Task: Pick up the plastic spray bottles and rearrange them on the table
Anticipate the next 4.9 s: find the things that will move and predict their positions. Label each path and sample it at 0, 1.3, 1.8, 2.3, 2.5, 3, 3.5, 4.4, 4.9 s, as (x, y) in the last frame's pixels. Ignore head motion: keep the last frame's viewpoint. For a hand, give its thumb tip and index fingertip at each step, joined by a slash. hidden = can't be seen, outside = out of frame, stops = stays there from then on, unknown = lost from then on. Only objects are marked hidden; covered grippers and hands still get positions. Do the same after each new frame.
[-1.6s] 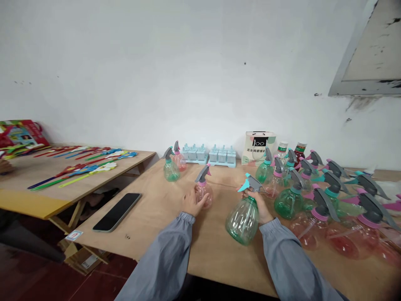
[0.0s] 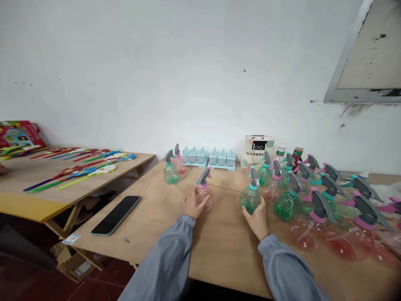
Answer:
green spray bottle: (251, 196) (246, 171) stops
pink spray bottle: (203, 195) (218, 200) (236, 205) (236, 206) (238, 207) (245, 215) (245, 217) (242, 218) (242, 214)
green spray bottle: (171, 171) (171, 171) (171, 171) (175, 173) (184, 183) (202, 197) stops
left hand: (207, 197)/(199, 189) (221, 210)/(216, 193) (170, 172)/(163, 168) (182, 170)/(174, 167) (190, 180)/(181, 176) (207, 196)/(199, 188) stops
right hand: (242, 204)/(260, 193) (221, 195)/(229, 180) (229, 191)/(233, 178) (231, 191)/(232, 181) (233, 191)/(233, 185) (247, 188)/(237, 186) (247, 189)/(240, 186) (244, 194)/(241, 192) unknown

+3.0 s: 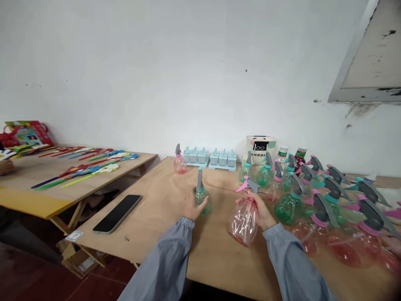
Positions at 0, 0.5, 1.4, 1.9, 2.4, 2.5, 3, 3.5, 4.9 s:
pink spray bottle: (244, 217) (244, 219) (241, 220) (241, 216) (241, 213) (244, 209) (255, 202) (254, 203) (248, 183)
green spray bottle: (201, 197) (201, 198) (202, 199) (202, 198) (202, 199) (202, 199) (202, 199) (201, 199) (228, 215)
left hand: (207, 196)/(198, 188) (206, 197)/(199, 188) (207, 197)/(199, 188) (207, 197)/(199, 188) (207, 197)/(199, 188) (207, 197)/(199, 188) (207, 197)/(199, 188) (207, 197)/(200, 188) (187, 169)/(185, 168)

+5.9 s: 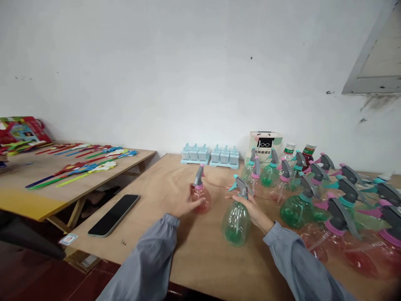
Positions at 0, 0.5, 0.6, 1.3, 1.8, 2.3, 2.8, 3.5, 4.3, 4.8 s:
green spray bottle: (237, 218) (256, 234) (255, 234) (255, 240) (253, 239) (261, 225) (268, 214) (271, 218) stops
pink spray bottle: (200, 196) (211, 208) (211, 207) (210, 209) (210, 208) (210, 209) (210, 209) (224, 227) (252, 250) (245, 253)
left hand: (203, 198)/(199, 186) (215, 213)/(209, 196) (216, 213)/(210, 196) (215, 213)/(210, 197) (215, 213)/(210, 197) (215, 213)/(210, 196) (215, 214)/(209, 196) (225, 235)/(224, 209) (212, 210)/(206, 199) (211, 210)/(206, 199)
right hand: (232, 195)/(229, 190) (253, 200)/(250, 199) (252, 201)/(249, 201) (251, 203)/(247, 199) (252, 203)/(249, 202) unknown

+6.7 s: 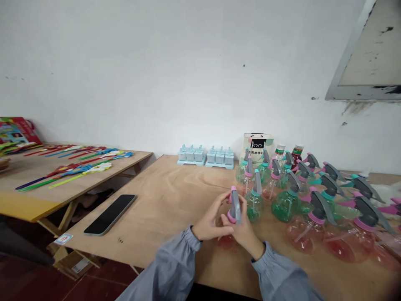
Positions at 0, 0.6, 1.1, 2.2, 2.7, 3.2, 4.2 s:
pink spray bottle: (246, 183) (246, 183) (246, 183) (246, 183) (246, 183) (246, 183) (249, 205)
green spray bottle: (254, 203) (254, 203) (250, 203) (238, 203) (233, 208) (223, 210) (220, 225)
pink spray bottle: (229, 225) (218, 220) (192, 193) (181, 171) (176, 161) stops
left hand: (233, 227)/(230, 193) (226, 210)/(224, 192) (192, 182)/(192, 180) unknown
right hand: (221, 216)/(231, 194) (259, 207)/(270, 194) (248, 209)/(257, 195) (237, 218)/(244, 200) (233, 224)/(239, 200) (246, 194)/(257, 184) (242, 210)/(253, 197)

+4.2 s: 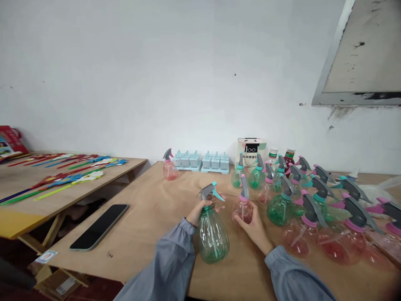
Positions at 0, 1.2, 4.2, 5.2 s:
right hand: (237, 215)/(247, 201) (236, 217)/(246, 203) (233, 224)/(244, 203) (234, 222)/(241, 204)

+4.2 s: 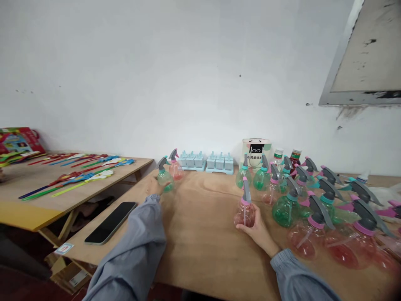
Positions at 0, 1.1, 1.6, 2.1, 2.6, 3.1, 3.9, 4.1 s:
green spray bottle: (242, 175) (242, 175) (242, 175) (242, 175) (243, 176) (247, 208) stops
pink spray bottle: (245, 212) (243, 213) (233, 219) (224, 215) (220, 215) (219, 224) (224, 226) (224, 226)
right hand: (238, 223)/(248, 204) (239, 222)/(246, 204) (226, 234)/(233, 208) (238, 193)/(249, 184) (236, 181)/(251, 178) (245, 217)/(253, 203) (247, 220)/(255, 206) (247, 220)/(255, 206)

